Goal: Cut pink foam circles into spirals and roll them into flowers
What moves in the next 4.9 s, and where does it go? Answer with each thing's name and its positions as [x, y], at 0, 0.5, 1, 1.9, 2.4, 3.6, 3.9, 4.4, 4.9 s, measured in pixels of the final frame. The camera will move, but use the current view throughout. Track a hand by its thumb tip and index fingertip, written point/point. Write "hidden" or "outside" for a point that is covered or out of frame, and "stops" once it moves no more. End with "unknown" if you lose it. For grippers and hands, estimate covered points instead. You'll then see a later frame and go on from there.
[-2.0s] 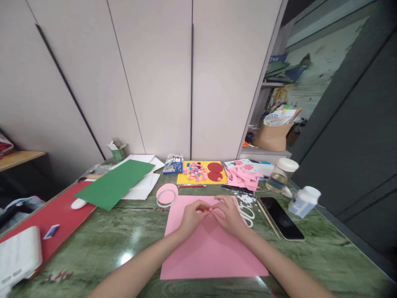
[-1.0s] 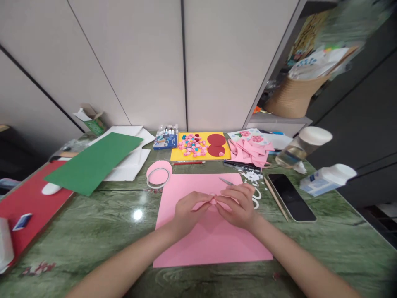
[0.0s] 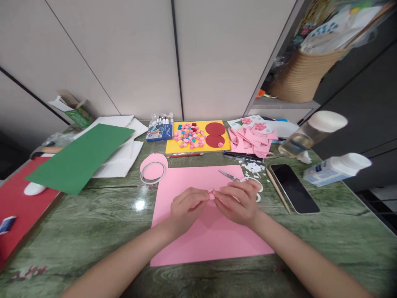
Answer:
left hand: [204, 201]/[210, 197] [212, 197]/[203, 183] [212, 193]/[205, 184] [209, 190]/[203, 181] [209, 194]/[206, 179] [213, 196]/[207, 186] stops
right hand: [217, 195]/[214, 195] [219, 193]/[217, 194] [217, 192]/[216, 193] [212, 192]/[211, 187] [210, 192]/[207, 191] stops

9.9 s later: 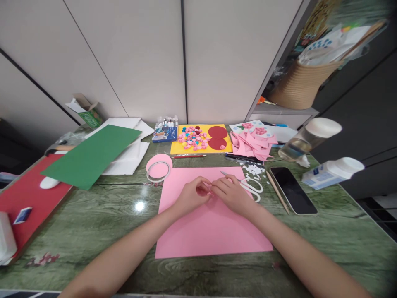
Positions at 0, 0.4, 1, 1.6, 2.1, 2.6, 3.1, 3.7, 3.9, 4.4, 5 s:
right hand: [217, 190]/[213, 190] [217, 191]/[213, 190] [218, 190]/[213, 190] [217, 192]/[214, 191] [217, 187]/[216, 188] [255, 168]/[255, 170] [226, 193]/[226, 196] [222, 202]/[222, 208] [223, 201]/[222, 207] [222, 199]/[221, 205] [216, 194]/[217, 198]

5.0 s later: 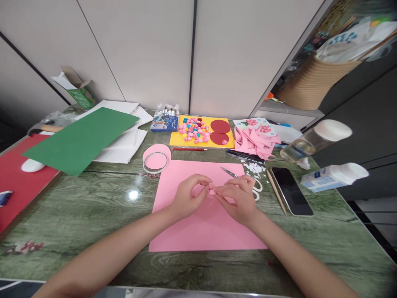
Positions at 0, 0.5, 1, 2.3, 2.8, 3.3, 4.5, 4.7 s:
small pink foam flower: [212, 189] [211, 190] [212, 188] [212, 183] [204, 177] [204, 177] [207, 177] [208, 178]
thin wooden stick: [276, 191] [276, 191] [276, 191] [276, 191] [276, 192] [275, 192] [275, 161] [251, 177]
left hand: [205, 188]/[210, 183] [206, 189]/[214, 187] [208, 191]/[218, 189] [213, 186]/[207, 180] [205, 175]/[200, 172] [205, 175]/[201, 173] [207, 178]/[207, 174] [209, 179]/[207, 174]
right hand: [217, 191]/[219, 195] [212, 193]/[216, 189] [213, 194]/[215, 184] [215, 185]/[218, 176] [249, 171]/[251, 166] [271, 182]/[279, 188] [251, 166]/[246, 164] [229, 179]/[225, 182]

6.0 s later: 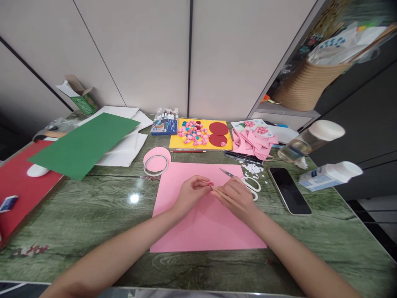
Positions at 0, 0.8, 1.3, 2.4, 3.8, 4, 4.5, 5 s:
thin wooden stick: [227, 201] [224, 205] [219, 208] [233, 193] [232, 187] stops
left hand: [212, 188]/[209, 182] [209, 185]/[203, 176] [209, 185]/[202, 177] [213, 188]/[207, 180] [215, 191]/[211, 179] stops
right hand: [216, 193]/[216, 195] [218, 192]/[209, 190] [215, 195]/[209, 194] [212, 188]/[217, 184] [219, 179]/[218, 179] stops

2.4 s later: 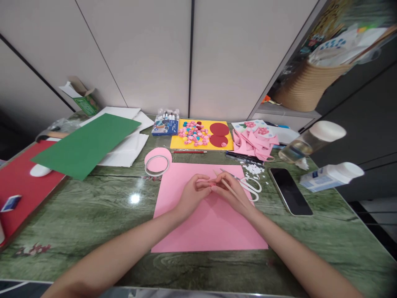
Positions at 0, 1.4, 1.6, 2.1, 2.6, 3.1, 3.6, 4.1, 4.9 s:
thin wooden stick: [234, 194] [233, 187] [233, 187] [234, 187] [234, 186] [234, 186] [235, 184] stops
right hand: [213, 188]/[218, 184] [220, 179]/[219, 180] [220, 180]/[218, 179] [220, 180]/[218, 179] [219, 181]/[217, 180] stops

